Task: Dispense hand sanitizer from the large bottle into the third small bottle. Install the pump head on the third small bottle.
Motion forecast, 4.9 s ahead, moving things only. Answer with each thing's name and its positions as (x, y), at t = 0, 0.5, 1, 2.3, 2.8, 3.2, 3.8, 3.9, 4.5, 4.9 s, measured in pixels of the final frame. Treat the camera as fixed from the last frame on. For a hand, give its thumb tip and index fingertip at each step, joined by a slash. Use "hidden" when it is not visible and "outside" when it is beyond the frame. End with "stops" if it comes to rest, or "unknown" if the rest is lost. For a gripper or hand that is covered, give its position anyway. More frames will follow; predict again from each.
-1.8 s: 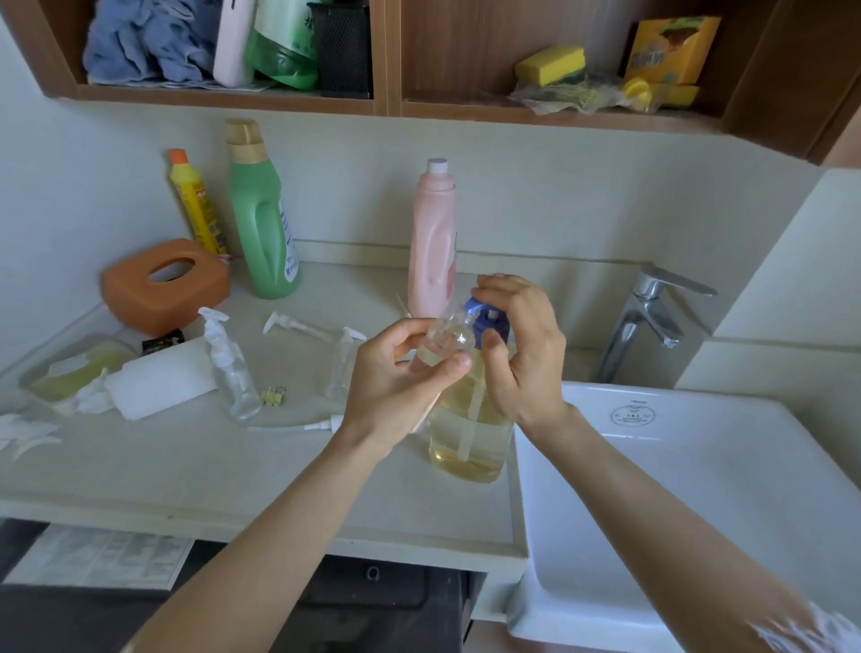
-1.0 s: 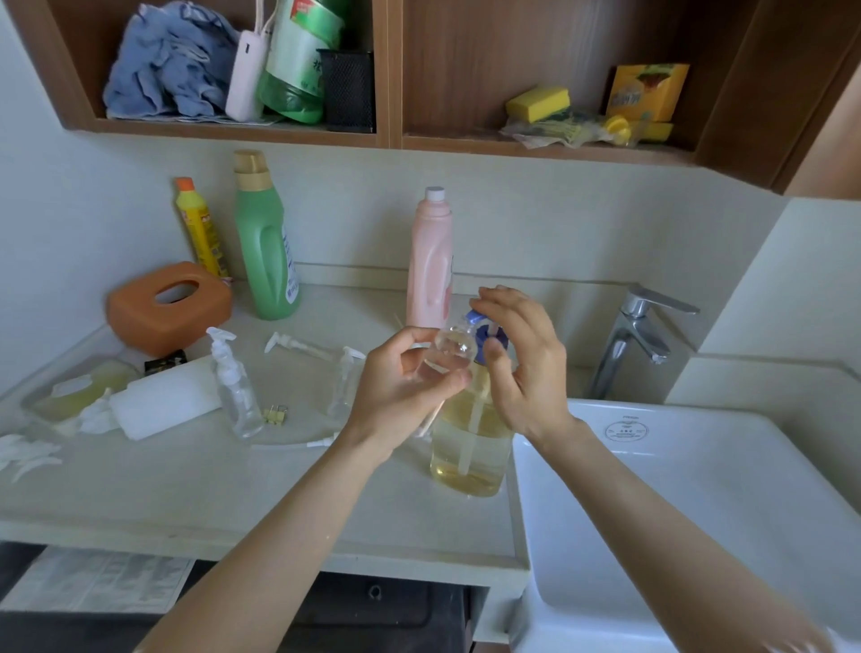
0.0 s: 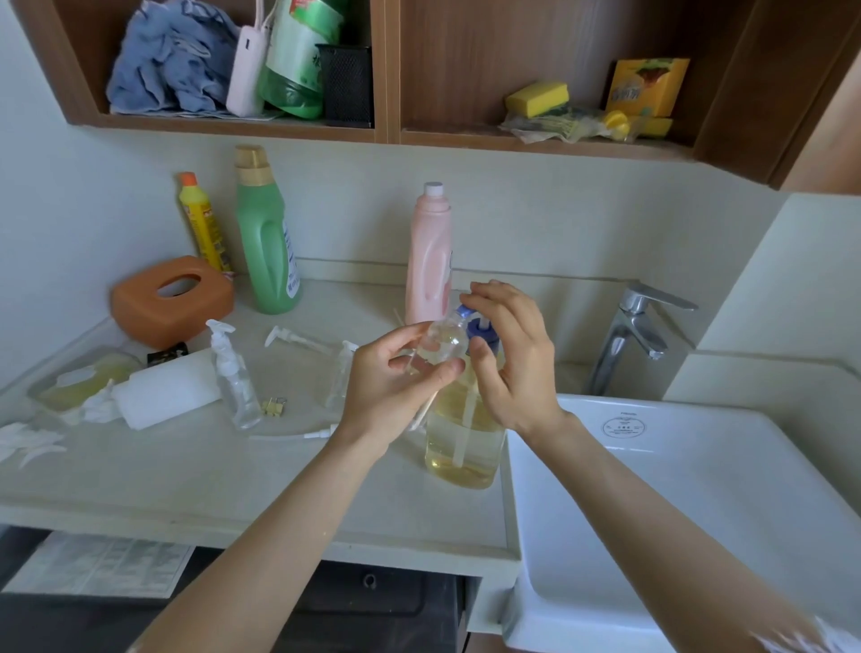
small clear plastic bottle: (430, 361) (429, 375) (428, 359) (383, 354) (268, 431) (260, 471) (255, 476) (258, 474) (256, 481) (259, 486)
white pump head with tube: (312, 435) (312, 435) (312, 435) (312, 435) (312, 435) (321, 427) (307, 404) (298, 392) (235, 440) (235, 443)
blue pump of the large sanitizer bottle: (476, 318) (472, 336) (475, 317) (483, 306) stops
left hand: (461, 363)/(450, 328) (458, 377)/(446, 339) (462, 360)/(448, 322) (396, 341)/(414, 298) (282, 427)/(275, 390) (283, 467)/(274, 426) (281, 446)/(285, 425) (283, 449)/(283, 429) (280, 458)/(276, 427) (282, 463)/(275, 431)
right hand: (481, 323)/(467, 301) (472, 339)/(457, 324) (480, 319)/(461, 301) (518, 296)/(470, 305) (350, 416)/(343, 396) (341, 426)/(339, 417) (355, 386)/(337, 366) (346, 374)/(328, 354) (257, 432)/(243, 420) (235, 459)/(247, 426)

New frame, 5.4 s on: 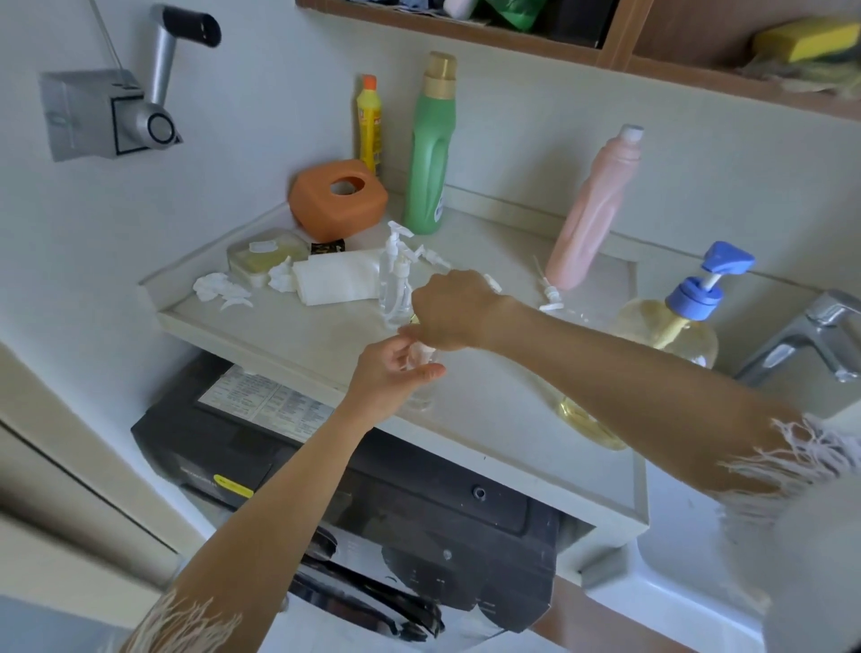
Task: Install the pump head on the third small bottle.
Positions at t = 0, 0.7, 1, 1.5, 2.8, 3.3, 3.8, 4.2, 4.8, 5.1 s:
small clear plastic bottle: (418, 381) (420, 380) (421, 380) (422, 372) (417, 320) stops
white pump head with tube: (421, 350) (425, 334) (424, 334) (428, 329) (425, 280) stops
small clear plastic bottle: hidden hidden hidden hidden (511, 299) (552, 369) (544, 372) (529, 381) (527, 396) (550, 387)
white pump head with tube: hidden hidden hidden hidden (524, 266) (559, 319) (539, 320) (521, 327) (508, 226) (510, 313)
left hand: (444, 367)/(440, 336) (444, 373)/(427, 347) (444, 372)/(426, 345) (449, 363)/(429, 336) (463, 337)/(472, 344) (553, 318)/(572, 305) (544, 324)/(553, 319) (542, 334)/(549, 323) (519, 216)/(522, 200) (507, 320)/(511, 321)
right hand: (405, 332)/(443, 324) (410, 345)/(429, 330) (408, 341)/(415, 322) (418, 327)/(425, 316) (499, 317)/(506, 320) (536, 392)/(549, 360) (524, 398)/(546, 356) (508, 403)/(528, 363) (509, 417)/(531, 379) (532, 409)/(553, 373)

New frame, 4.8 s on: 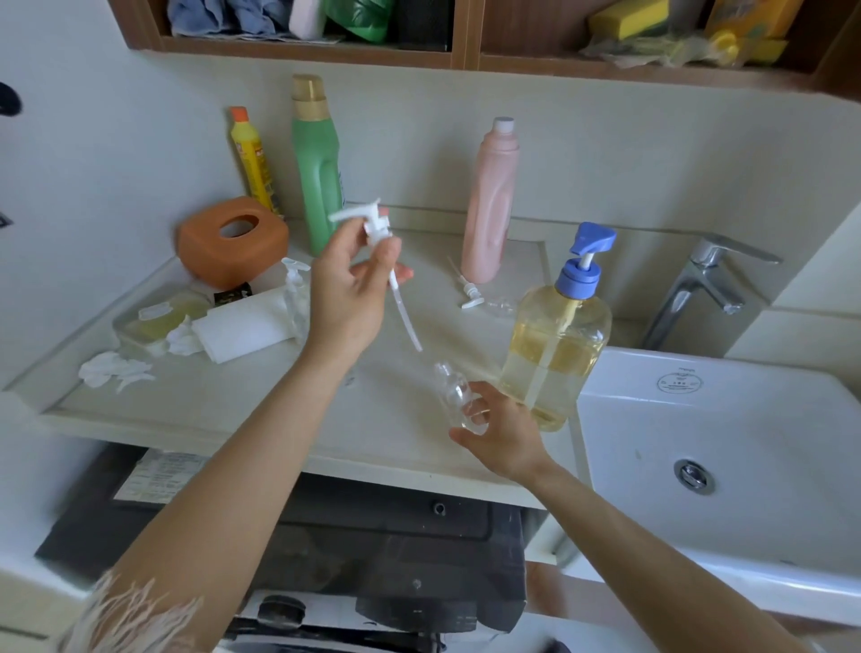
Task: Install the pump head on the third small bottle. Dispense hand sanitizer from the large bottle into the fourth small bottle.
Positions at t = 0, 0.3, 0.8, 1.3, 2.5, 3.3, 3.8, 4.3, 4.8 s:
small clear plastic bottle: (461, 400) (480, 386) (484, 376) (440, 333) (526, 288) (526, 289) (518, 300) (533, 286) (526, 289)
white pump head with tube: (382, 249) (425, 324) (454, 381) stops
blue pump of the large sanitizer bottle: (592, 242) (592, 242) (592, 242) (592, 242) (578, 258) (581, 248) (573, 269) (581, 251) (577, 247)
left hand: (393, 236)/(390, 220) (424, 331)/(429, 331) (452, 343)/(451, 330) (461, 326)/(450, 293) (549, 283)/(550, 259) (548, 287)/(536, 267) (545, 303)/(526, 279) (558, 288)/(537, 261) (556, 282)/(533, 263)
right hand: (446, 427)/(461, 383) (466, 413)/(480, 372) (471, 408)/(489, 369) (546, 287)/(529, 272) (600, 246)/(568, 235) (609, 242)/(573, 231) (592, 283)/(563, 254) (582, 268)/(577, 237) (595, 256)/(573, 232)

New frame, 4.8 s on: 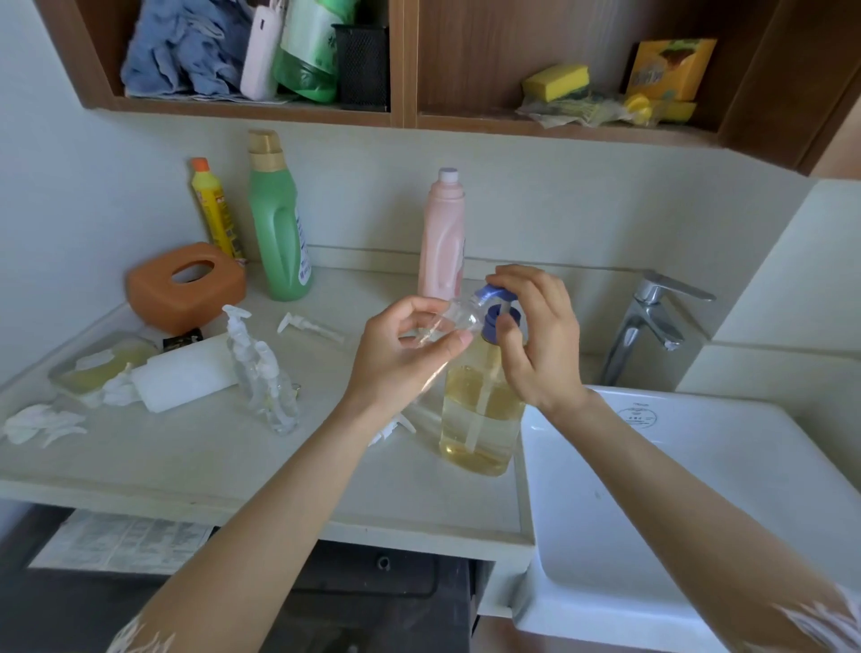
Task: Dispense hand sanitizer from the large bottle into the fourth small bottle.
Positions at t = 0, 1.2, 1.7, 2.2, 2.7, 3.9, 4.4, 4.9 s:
small clear plastic bottle: (444, 338) (442, 361) (444, 349) (451, 355) (443, 372) (454, 367) (451, 361) (445, 376)
blue pump of the large sanitizer bottle: (495, 296) (494, 321) (496, 308) (500, 293) (493, 323) (503, 310) (501, 295) (495, 323)
left hand: (470, 332)/(451, 313) (469, 349)/(457, 331) (472, 335)/(457, 318) (478, 327)/(467, 317) (460, 334)/(471, 338) (471, 328)/(476, 330) (462, 322)/(479, 325) (461, 337)/(470, 338)
right hand: (508, 306)/(491, 282) (510, 334)/(488, 301) (506, 307)/(493, 287) (518, 290)/(489, 275) (510, 323)/(485, 298) (512, 304)/(492, 290) (515, 290)/(490, 278) (504, 323)/(487, 303)

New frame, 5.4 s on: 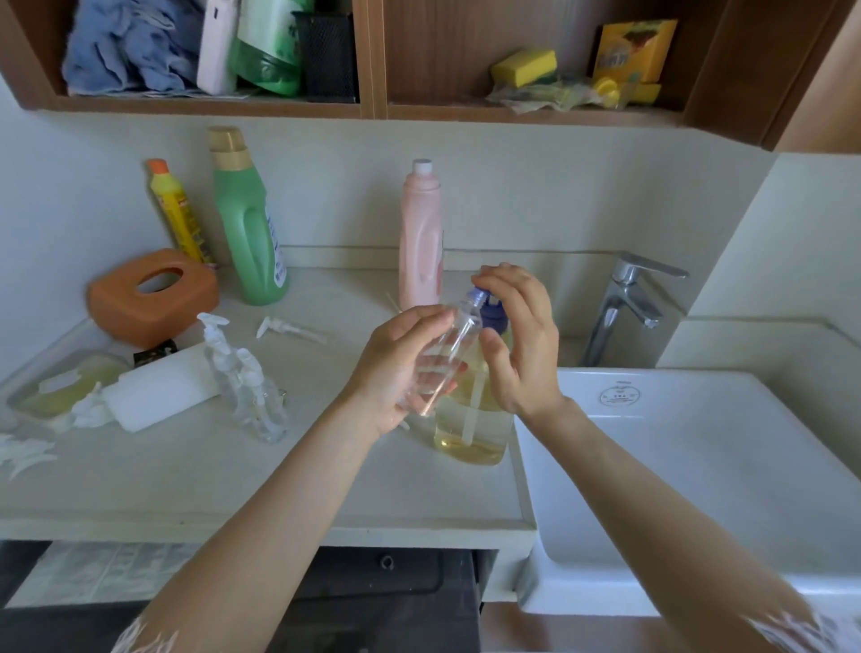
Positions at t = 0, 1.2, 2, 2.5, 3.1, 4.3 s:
small clear plastic bottle: (441, 358) (442, 360) (439, 356) (433, 367) (437, 342) (430, 327)
blue pump of the large sanitizer bottle: (488, 302) (485, 300) (482, 295) (480, 314) (482, 289) (489, 281)
left hand: (453, 316)/(459, 318) (458, 322)/(462, 322) (448, 321)/(462, 321) (447, 330)/(452, 323) (466, 331)/(443, 305) (435, 307)/(432, 272)
right hand: (493, 303)/(478, 281) (498, 296)/(473, 282) (493, 290)/(471, 275) (473, 313)/(472, 291) (498, 284)/(475, 271) (509, 293)/(478, 278)

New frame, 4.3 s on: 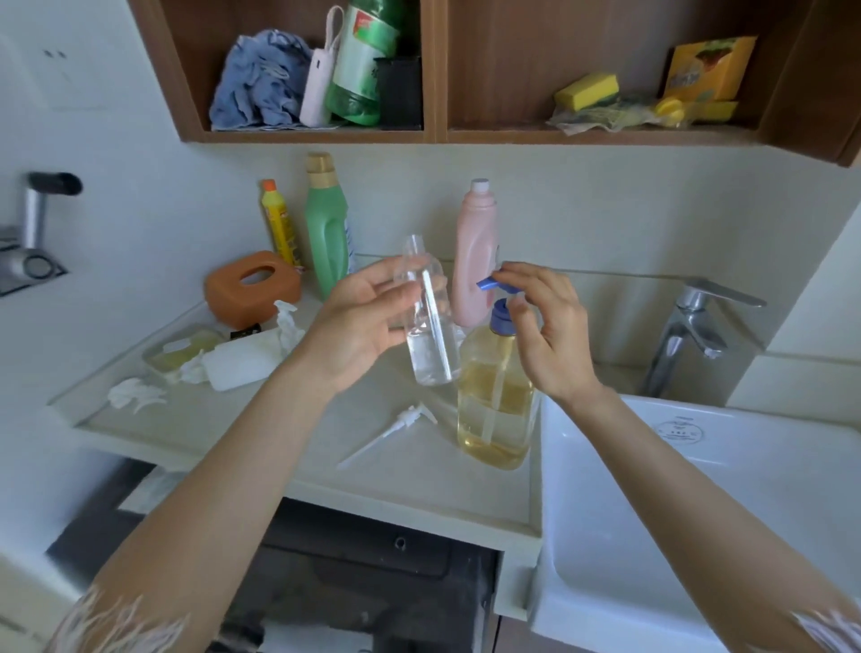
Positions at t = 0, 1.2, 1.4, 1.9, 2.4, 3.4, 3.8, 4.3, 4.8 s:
small clear plastic bottle: (428, 316) (452, 335) (452, 334) (450, 336) (453, 339) (446, 355) (451, 339) (447, 352) (451, 334)
blue pump of the large sanitizer bottle: (500, 285) (500, 285) (501, 289) (499, 300) (498, 308) (495, 311) (496, 290) (494, 311) (499, 292)
left hand: (430, 298)/(437, 269) (485, 317)/(475, 283) (489, 339)/(467, 309) (484, 332)/(481, 294) (483, 347)/(458, 320) (474, 330)/(471, 333) (478, 336)/(460, 316) (474, 348)/(459, 325) (473, 319)/(467, 300)
right hand: (518, 297)/(491, 282) (515, 294)/(496, 279) (521, 302)/(497, 284) (514, 309)/(491, 291) (515, 312)/(491, 290) (517, 309)/(492, 299) (530, 276)/(501, 275) (519, 310)/(496, 298) (524, 289)/(500, 280)

